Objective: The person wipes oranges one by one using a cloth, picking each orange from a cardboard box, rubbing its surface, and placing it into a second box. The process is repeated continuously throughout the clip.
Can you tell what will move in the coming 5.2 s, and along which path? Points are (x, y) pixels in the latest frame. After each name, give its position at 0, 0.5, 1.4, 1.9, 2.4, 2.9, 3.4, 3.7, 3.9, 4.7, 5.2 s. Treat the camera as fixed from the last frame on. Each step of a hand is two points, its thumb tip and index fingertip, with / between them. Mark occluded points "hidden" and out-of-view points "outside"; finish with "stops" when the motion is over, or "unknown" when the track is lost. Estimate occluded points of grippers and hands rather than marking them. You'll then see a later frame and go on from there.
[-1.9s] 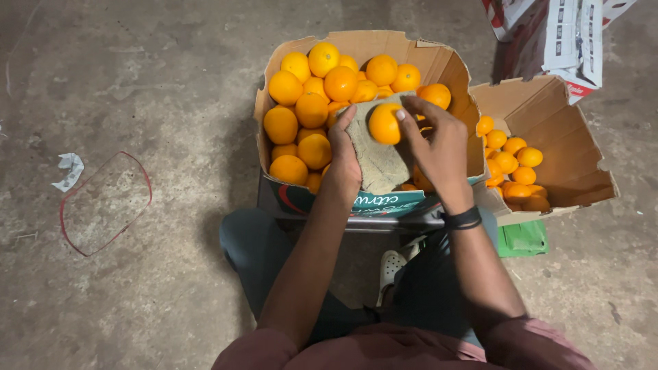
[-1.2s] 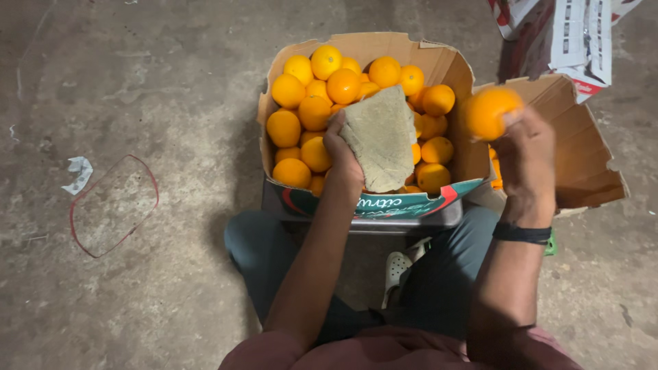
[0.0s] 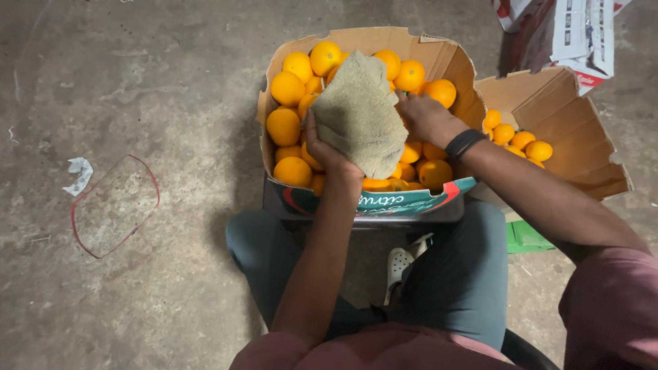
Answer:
grey-green cloth: (360, 115) (381, 143) (383, 151) (385, 150) (373, 155) (378, 154) (384, 153) (375, 151) stops
orange: hidden (418, 116) (384, 124) (382, 136) (380, 127) (385, 127) (380, 146) (390, 126) (384, 129) (377, 121) (374, 121)
left hand: (307, 111)/(331, 89) (351, 105)/(373, 101) (353, 107)/(372, 103) (351, 108)/(366, 103) (342, 112)/(365, 105) (347, 108)/(368, 103) (356, 109)/(375, 107) (347, 108)/(369, 104) (347, 110)/(367, 107) (344, 95)/(371, 93) (346, 105)/(367, 102)
right hand: (408, 133)/(402, 107) (405, 138)/(425, 95) (389, 123)/(392, 105) (384, 150)/(383, 118) (376, 147)/(385, 108) (403, 113)/(404, 106) (375, 148)/(370, 122) (397, 115)/(401, 98) (374, 144)/(383, 107) (385, 132)/(389, 103) (372, 147)/(382, 105)

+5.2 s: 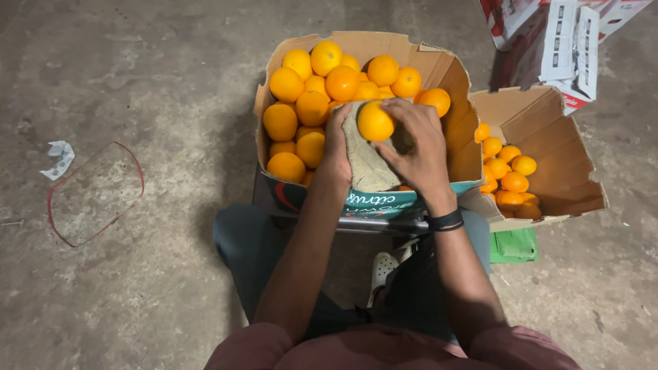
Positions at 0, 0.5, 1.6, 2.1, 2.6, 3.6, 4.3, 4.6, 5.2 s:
orange: (376, 121) (374, 125) (379, 131) (380, 122) (383, 140) (371, 127) (385, 128) (382, 138) (374, 134)
left hand: (348, 105)/(367, 103) (343, 106)/(365, 102) (338, 109)/(360, 102) (337, 107)/(362, 102) (333, 106)/(356, 99) (339, 106)/(361, 101) (354, 109)/(376, 108) (340, 108)/(362, 103) (346, 109)/(366, 106)
right hand: (373, 147)/(385, 105) (376, 147)/(385, 108) (387, 134)/(395, 104) (372, 147)/(383, 108) (376, 151)/(383, 118) (374, 149)/(377, 115) (375, 154)/(376, 121) (375, 150)/(386, 114) (378, 157)/(378, 125)

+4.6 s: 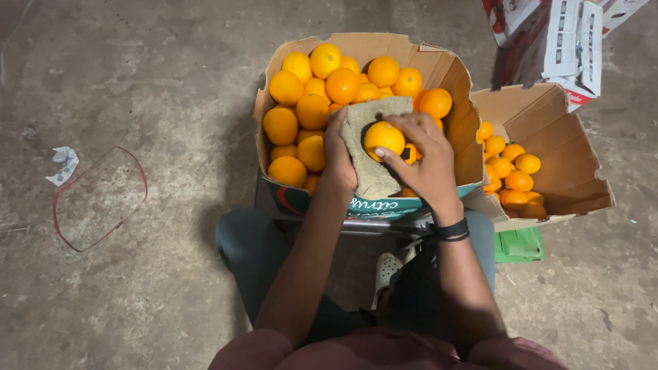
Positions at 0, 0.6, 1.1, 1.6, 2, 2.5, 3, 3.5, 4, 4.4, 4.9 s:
orange: (385, 141) (376, 137) (383, 128) (383, 140) (378, 136) (381, 141) (377, 136) (379, 136) (374, 134) stops
right hand: (377, 153)/(388, 117) (380, 160)/(380, 127) (377, 158)/(374, 133) (374, 159)/(383, 124) (368, 160)/(384, 114) (371, 154)/(385, 117) (378, 158)/(383, 126) (373, 160)/(377, 127) (376, 149)/(387, 116) (382, 147)/(384, 116) (379, 160)/(376, 130)

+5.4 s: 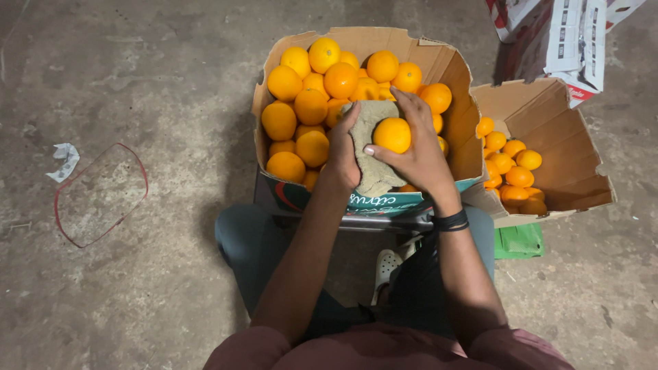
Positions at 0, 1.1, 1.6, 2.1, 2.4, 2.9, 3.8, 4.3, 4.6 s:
grey-green cloth: (374, 149) (374, 147) (378, 140) (370, 143) (369, 132) (373, 147) (367, 148) (377, 144) (366, 133)
orange: (392, 137) (398, 141) (414, 134) (383, 121) (373, 149) (375, 133) (387, 127) (450, 96) (539, 174)
left hand: (356, 105)/(380, 105) (334, 255)/(318, 204) (341, 109)/(376, 107) (343, 106)/(371, 102) (341, 109)/(370, 106) (348, 112)/(374, 108) (341, 117)/(368, 112) (344, 118)/(373, 117) (326, 114)/(358, 107)
right hand: (367, 154)/(390, 96) (374, 154)/(397, 111) (394, 136)/(419, 93) (370, 144)/(384, 104) (368, 168)/(367, 128) (376, 150)/(380, 119) (380, 141)/(394, 107) (436, 113)/(467, 92) (463, 108)/(459, 98)

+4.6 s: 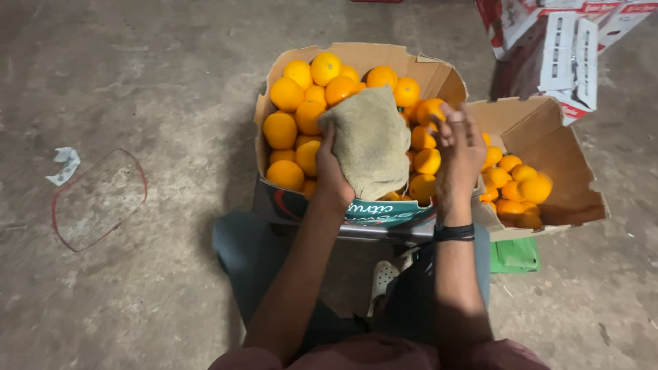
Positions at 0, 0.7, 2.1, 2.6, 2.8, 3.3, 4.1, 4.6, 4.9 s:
grey-green cloth: (368, 142) (337, 122) (356, 152) (364, 145) (358, 154) (365, 147) (362, 142) (368, 156) (363, 149)
orange: (382, 79) (379, 76) (359, 130) (355, 153) (360, 133) (363, 151) (363, 152) (370, 127) (369, 140)
left hand: (330, 122)/(361, 116) (302, 130)/(321, 115) (317, 122)/(348, 112) (326, 124)/(359, 118) (322, 126)/(351, 117) (330, 124)/(360, 117) (328, 123)/(357, 116) (337, 123)/(364, 117) (329, 124)/(357, 114)
right hand: (463, 121)/(459, 111) (386, 99)/(374, 63) (370, 131)/(376, 112) (366, 149)/(364, 134) (368, 133)/(374, 110) (376, 157)/(374, 130) (371, 173)/(374, 130) (372, 154)/(379, 111) (367, 157)/(379, 119)

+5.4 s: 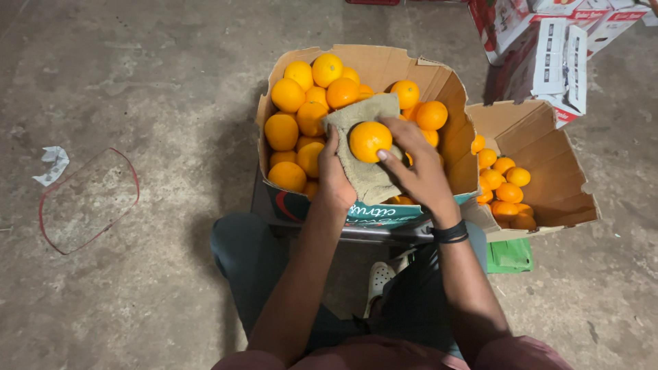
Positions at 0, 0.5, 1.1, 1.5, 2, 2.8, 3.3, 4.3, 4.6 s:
orange: (370, 142) (369, 139) (373, 144) (372, 145) (367, 147) (378, 145) (378, 149) (385, 126) (377, 153)
left hand: (330, 127)/(358, 117) (335, 126)/(361, 118) (331, 124)/(357, 115) (334, 125)/(358, 117) (334, 123)/(361, 115) (336, 125)/(359, 113) (342, 125)/(366, 118) stops
right hand: (378, 157)/(385, 116) (372, 165)/(380, 135) (369, 168)/(381, 128) (363, 168)/(378, 122) (370, 166)/(378, 126) (373, 169)/(381, 121) (377, 165)/(386, 128) (375, 151)/(392, 114) (380, 167)/(391, 124)

